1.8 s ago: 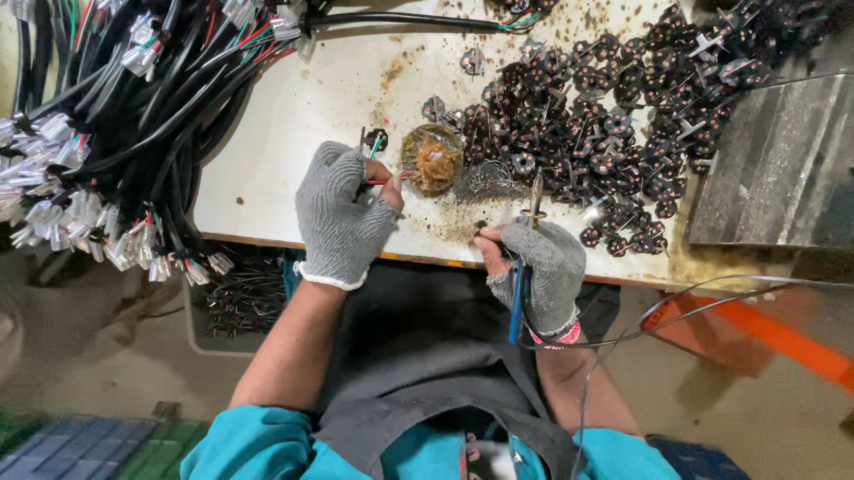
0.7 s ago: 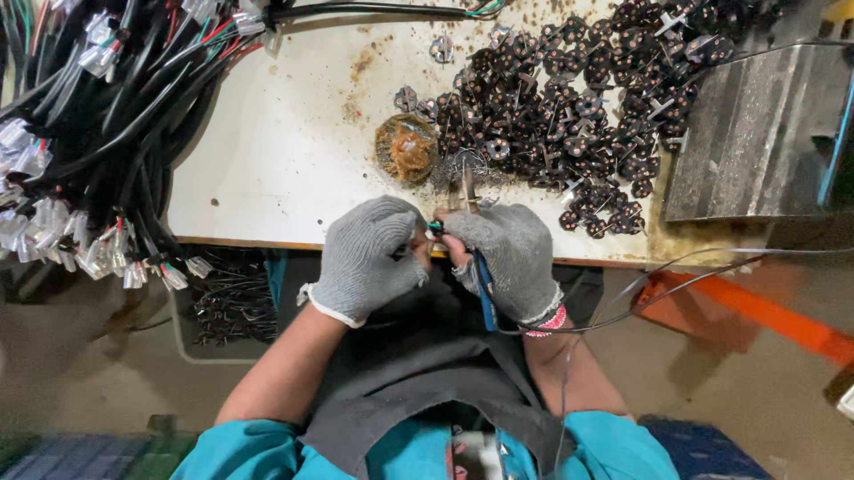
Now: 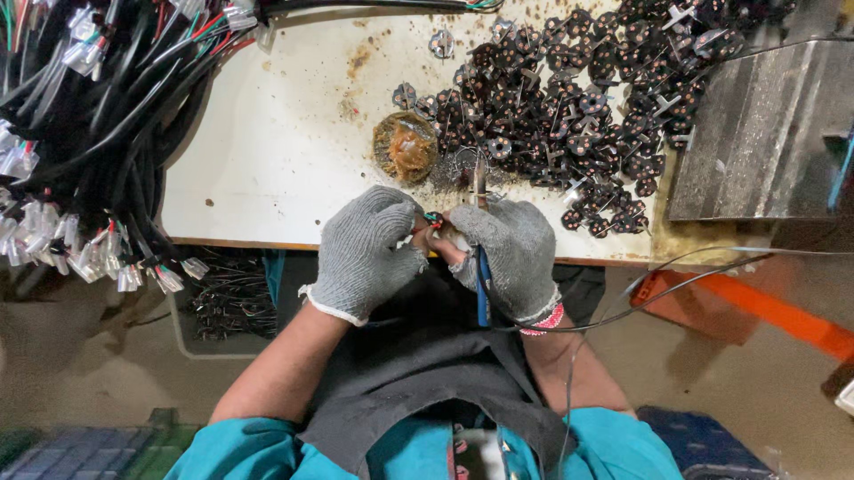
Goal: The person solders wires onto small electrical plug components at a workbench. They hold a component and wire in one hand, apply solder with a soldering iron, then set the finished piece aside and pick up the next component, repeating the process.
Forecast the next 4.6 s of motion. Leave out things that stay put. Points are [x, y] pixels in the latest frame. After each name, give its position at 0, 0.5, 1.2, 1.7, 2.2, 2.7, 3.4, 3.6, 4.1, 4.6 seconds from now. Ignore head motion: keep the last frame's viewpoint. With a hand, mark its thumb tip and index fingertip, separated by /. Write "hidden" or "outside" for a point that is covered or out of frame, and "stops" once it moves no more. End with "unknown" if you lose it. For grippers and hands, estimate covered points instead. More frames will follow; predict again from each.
blue-handled soldering iron: [480, 248] [481, 253] [490, 288] [482, 292] [481, 293] [489, 291] [483, 294] [482, 293] [501, 278] [517, 197]
right hand: [432, 247]/[453, 217] [432, 245]/[449, 216] [464, 276]/[464, 259] [457, 278]/[453, 261] [457, 277]/[457, 257] [460, 284]/[464, 261] [460, 281]/[455, 263] [457, 280]/[454, 262] [455, 282]/[471, 254] [491, 168]/[505, 157]

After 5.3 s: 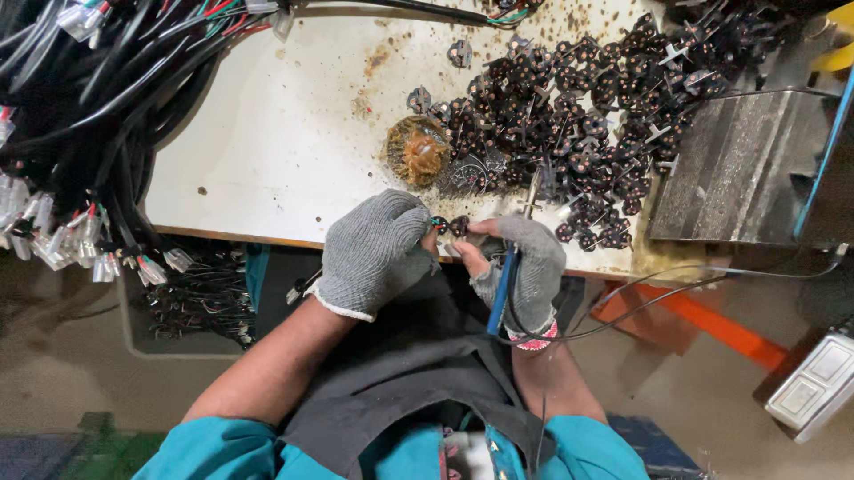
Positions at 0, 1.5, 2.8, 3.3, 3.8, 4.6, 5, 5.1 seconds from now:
blue-handled soldering iron: [512, 256] [529, 268] [520, 274] [522, 273] [523, 271] [551, 261] [536, 265] [534, 263]
small round black plug component: [439, 224] [627, 34] hidden hidden hidden hidden hidden hidden
black cable with colored wire ends: [430, 228] outside hidden hidden hidden hidden hidden hidden
small round black plug component: [459, 225] [463, 236] [449, 273] [448, 274] [453, 273] [476, 264] [463, 269] [460, 267]
left hand: [432, 231]/[421, 227] [519, 168]/[532, 57] [440, 276]/[443, 261] [443, 272]/[444, 261] [446, 274]/[446, 268] [455, 273]/[455, 250] [448, 277]/[444, 263] [447, 281]/[438, 267]
right hand: [465, 237]/[485, 227] [480, 247]/[508, 234] [464, 274]/[470, 273] [465, 275]/[470, 270] [466, 280]/[474, 270] [488, 268]/[500, 257] [473, 270]/[479, 262] [471, 268]/[477, 260]

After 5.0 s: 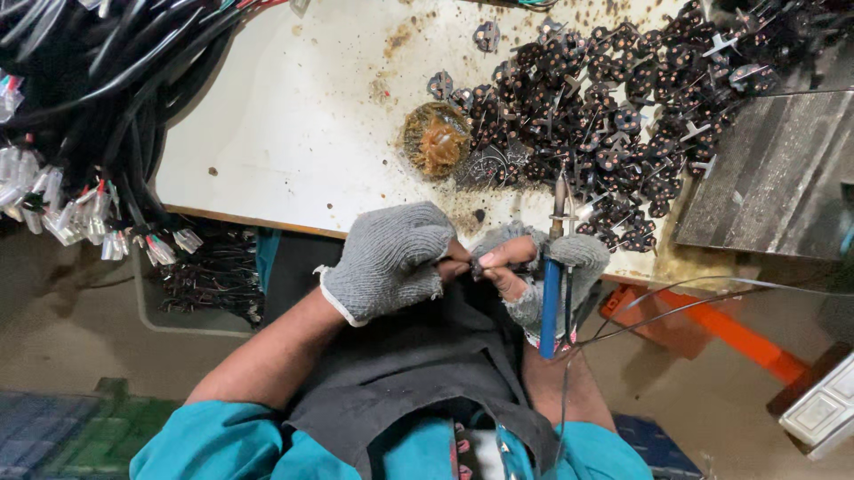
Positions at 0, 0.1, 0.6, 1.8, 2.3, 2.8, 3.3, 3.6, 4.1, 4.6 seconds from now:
blue-handled soldering iron: [554, 267] [552, 265] [503, 243] [500, 257] [512, 262] [580, 307] [543, 317] [540, 314] [547, 301] [540, 299]
small round black plug component: [476, 265] [473, 263] [478, 220] stops
black cable with colored wire ends: hidden hidden hidden [128, 105] [165, 103] [419, 293] [454, 294] [450, 293] [439, 295] [437, 286]
left hand: [460, 274]/[457, 260] [459, 279]/[450, 264] [436, 275]/[420, 263] [161, 152]/[122, 125] [160, 185]/[131, 180] [380, 312]/[371, 290] [462, 309]/[462, 287] [449, 290]/[433, 295] [455, 320]/[452, 295] [458, 300]/[450, 287]
right hand: [486, 268]/[493, 260] [485, 265]/[492, 257] [485, 227]/[482, 209] [482, 231]/[477, 224] [472, 240]/[483, 204] [505, 289]/[510, 284] [473, 298]/[476, 295] [475, 294]/[476, 290] [473, 305]/[484, 291] [474, 293]/[487, 287]

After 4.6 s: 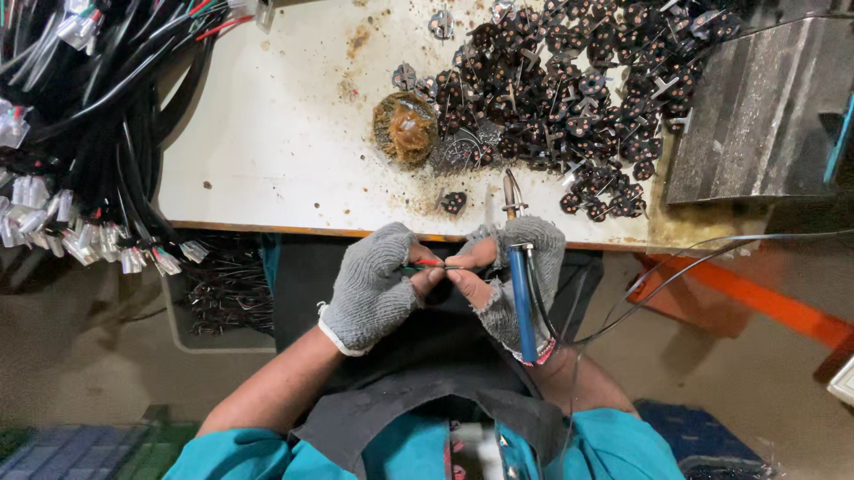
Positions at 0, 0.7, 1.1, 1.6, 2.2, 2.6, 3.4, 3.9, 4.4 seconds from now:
blue-handled soldering iron: [518, 267] [528, 248] [503, 222] [489, 236] [507, 272] [502, 274] [491, 278] [500, 283] [488, 281]
black cable with colored wire ends: [416, 265] [361, 213] [352, 151] [396, 226] [427, 216] stops
left hand: [438, 277]/[430, 265] [392, 214]/[374, 213] [382, 156]/[365, 152] [417, 225]/[406, 223] [432, 223]/[419, 213] [432, 220]/[416, 214] [426, 221]/[416, 214] [429, 212]/[417, 213] [429, 220]/[418, 214]
right hand: [454, 268]/[465, 261] [465, 231]/[474, 225] [467, 208]/[469, 187] [445, 230]/[458, 202] [476, 259]/[480, 247] [477, 265]/[473, 246] [462, 260]/[478, 275] [485, 269]/[473, 252] [470, 273]/[470, 272]

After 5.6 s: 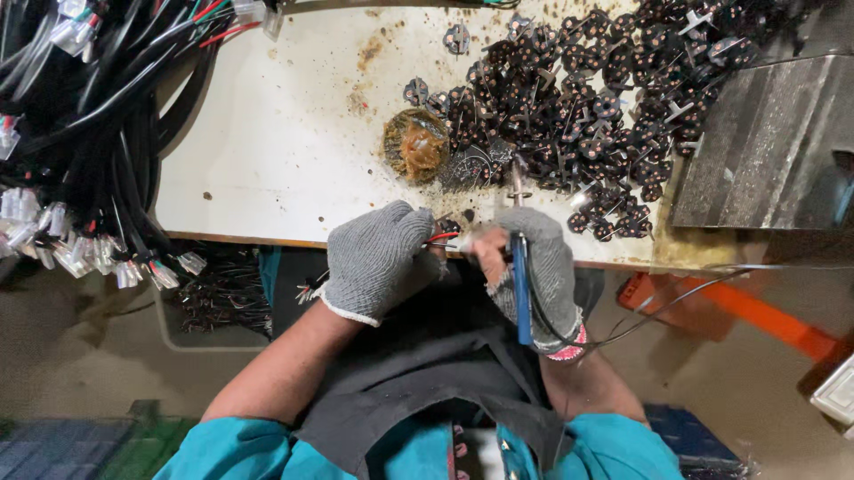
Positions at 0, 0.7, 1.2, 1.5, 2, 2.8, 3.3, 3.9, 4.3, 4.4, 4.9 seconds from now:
blue-handled soldering iron: [519, 255] [516, 245] [525, 247] [527, 255] [526, 273] [531, 241] [529, 246] [528, 267] [496, 243] [492, 242] [487, 248]
small round black plug component: [448, 229] [446, 223] [454, 227] [444, 206] [432, 211] [358, 119] [363, 127] [473, 247] [444, 224] stops
black cable with colored wire ends: [431, 240] [434, 236] [425, 249] [425, 254] [435, 262] [356, 171] [358, 177] [443, 276] [427, 231] [428, 227] [430, 225]
left hand: [437, 242]/[424, 239] [439, 245]/[426, 235] [444, 263]/[439, 244] [449, 262]/[442, 255] [450, 270]/[435, 265] [386, 171]/[369, 174] [385, 177]/[369, 180] [448, 313]/[440, 300] [435, 240]/[423, 231] [436, 234]/[423, 228] [435, 229]/[424, 225]
right hand: [488, 244]/[491, 234] [460, 241]/[471, 227] [455, 243]/[467, 244] [453, 254]/[464, 250] [460, 259]/[468, 259] [476, 215]/[489, 216] [473, 222]/[496, 220] [464, 256]/[478, 243] [451, 237]/[455, 211] stops

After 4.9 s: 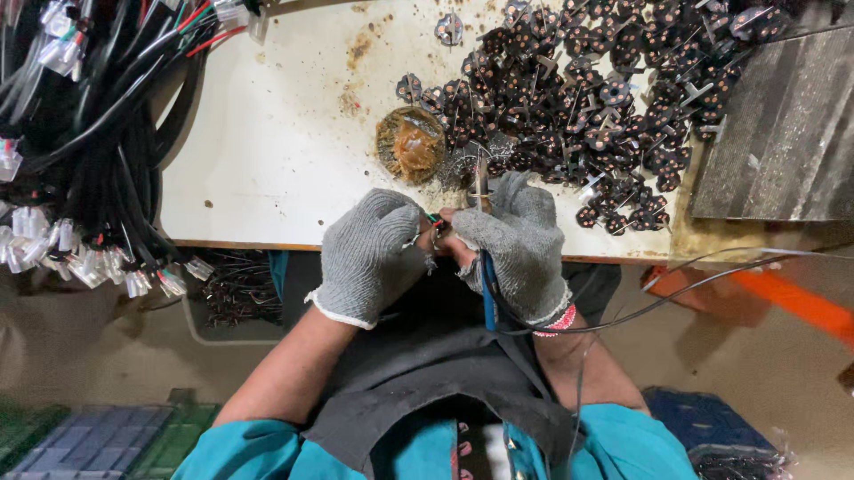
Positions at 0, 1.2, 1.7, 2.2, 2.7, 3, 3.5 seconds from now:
blue-handled soldering iron: [484, 251] [483, 298] [492, 298] [482, 299] [505, 291] [539, 221] [537, 206]
right hand: [446, 241]/[447, 211] [460, 282]/[464, 281] [471, 286]/[461, 265] [462, 286]/[455, 273] [475, 276]/[477, 263] [498, 199]/[501, 190] [500, 181]/[509, 168]

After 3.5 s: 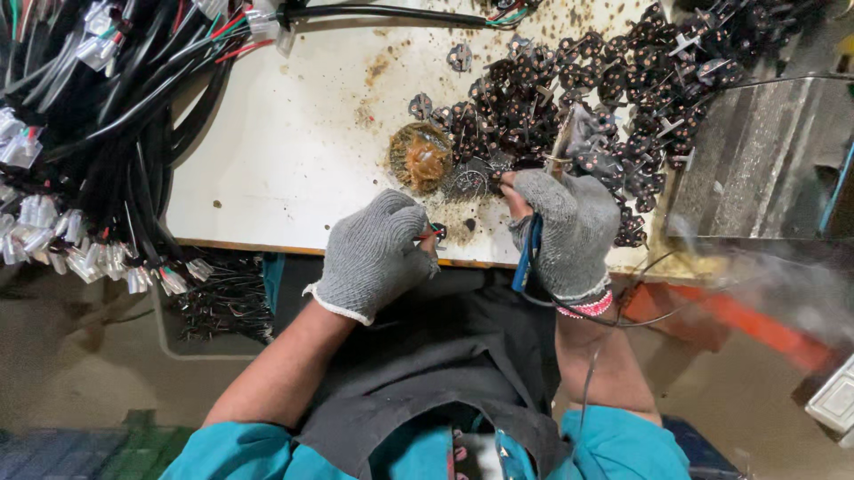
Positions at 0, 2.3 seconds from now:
blue-handled soldering iron: [538, 216] [499, 268]
black cable with colored wire ends: [424, 236] [518, 36]
small round black plug component: [502, 169] [470, 236]
left hand: [431, 238]/[419, 235] [592, 182]/[637, 126]
right hand: [505, 193]/[515, 181] [477, 261]/[472, 237]

